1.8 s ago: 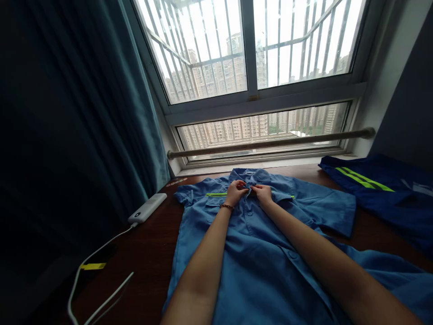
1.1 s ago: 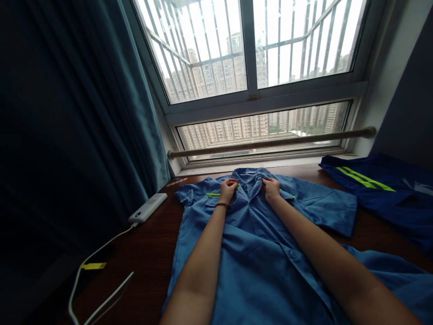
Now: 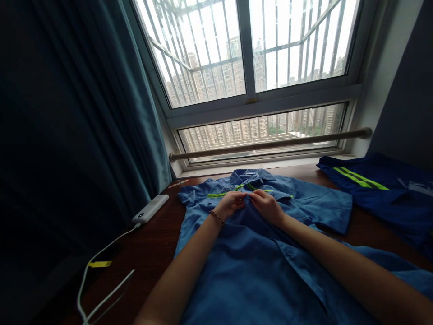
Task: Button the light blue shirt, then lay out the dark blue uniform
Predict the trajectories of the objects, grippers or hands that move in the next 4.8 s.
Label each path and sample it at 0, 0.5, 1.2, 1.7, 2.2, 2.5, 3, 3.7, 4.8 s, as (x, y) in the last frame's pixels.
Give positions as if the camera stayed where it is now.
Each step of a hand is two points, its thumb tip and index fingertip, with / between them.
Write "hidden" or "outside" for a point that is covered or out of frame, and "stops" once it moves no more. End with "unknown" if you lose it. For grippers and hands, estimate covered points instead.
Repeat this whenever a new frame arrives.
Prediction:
left hand: (247, 195)/(246, 195) (248, 193)/(244, 193) (252, 197)/(253, 189) (252, 199)/(251, 197) (236, 182)/(237, 177) (258, 201)/(254, 202) (252, 196)/(248, 196) (250, 196)/(247, 197) (259, 201)/(254, 200)
right hand: (253, 199)/(248, 197) (253, 202)/(250, 202) (252, 197)/(253, 198) (255, 193)/(256, 194) (266, 174)/(268, 175) (262, 177)/(262, 174) (257, 200)/(253, 197) (257, 202)/(256, 205) (257, 194)/(257, 196)

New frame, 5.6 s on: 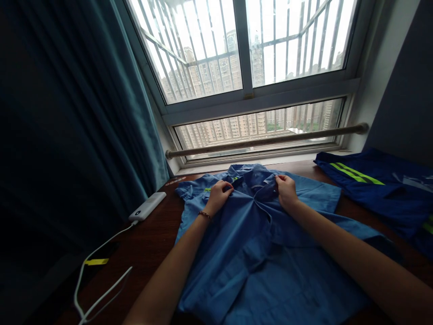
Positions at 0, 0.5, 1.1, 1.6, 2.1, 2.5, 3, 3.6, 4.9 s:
left hand: (234, 190)/(235, 189) (254, 199)/(249, 198) (249, 192)/(247, 191) (249, 191)/(245, 190) (244, 186)/(238, 186) (245, 188)/(241, 187) unknown
right hand: (273, 175)/(275, 176) (269, 174)/(272, 175) (254, 195)/(249, 191) (255, 198)/(249, 195) (251, 193)/(247, 187) (251, 194)/(245, 188) (253, 200)/(245, 196) (253, 187)/(251, 188) (254, 185)/(254, 192)

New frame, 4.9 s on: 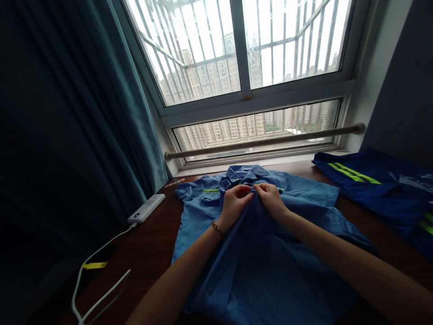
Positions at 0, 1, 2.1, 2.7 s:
left hand: (254, 195)/(252, 190) (235, 191)/(238, 189) (245, 188)/(241, 193) (245, 187)/(241, 189)
right hand: (253, 185)/(252, 193) (272, 170)/(271, 174) (249, 198)/(245, 197) (250, 200)/(244, 198)

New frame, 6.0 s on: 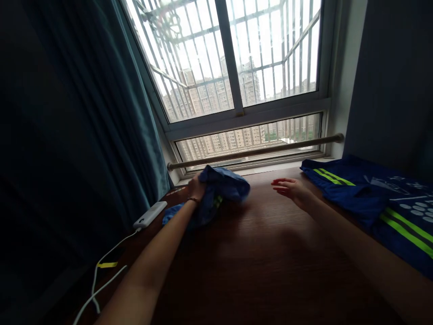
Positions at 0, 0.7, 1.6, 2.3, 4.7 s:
light blue shirt: (211, 195) (181, 203) (179, 198) stops
dark blue uniform: (379, 200) (379, 200) (393, 207) (354, 214) (256, 191)
left hand: (207, 179)/(206, 177) (196, 212)/(182, 204) (236, 211)/(232, 216) (241, 219)/(241, 211) (235, 223)/(237, 203)
right hand: (278, 184)/(274, 183) (281, 206)/(278, 207) (330, 193)/(337, 188) (290, 211)/(289, 213) (315, 188)/(321, 186)

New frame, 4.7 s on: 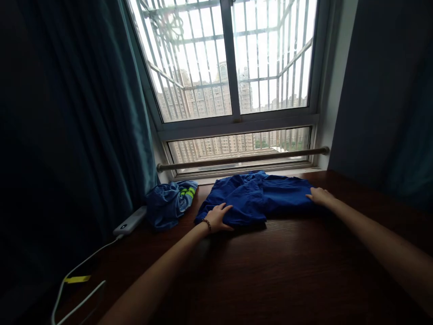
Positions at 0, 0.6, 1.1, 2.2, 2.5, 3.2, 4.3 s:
dark blue uniform: (254, 197) (252, 227) (258, 237) (262, 241) (263, 242) (260, 243) (258, 240)
left hand: (231, 229)/(232, 208) (169, 233)/(187, 230) (228, 288)/(233, 274) unknown
right hand: (306, 195)/(311, 194) (331, 190)/(329, 193) (308, 223)/(305, 223) unknown

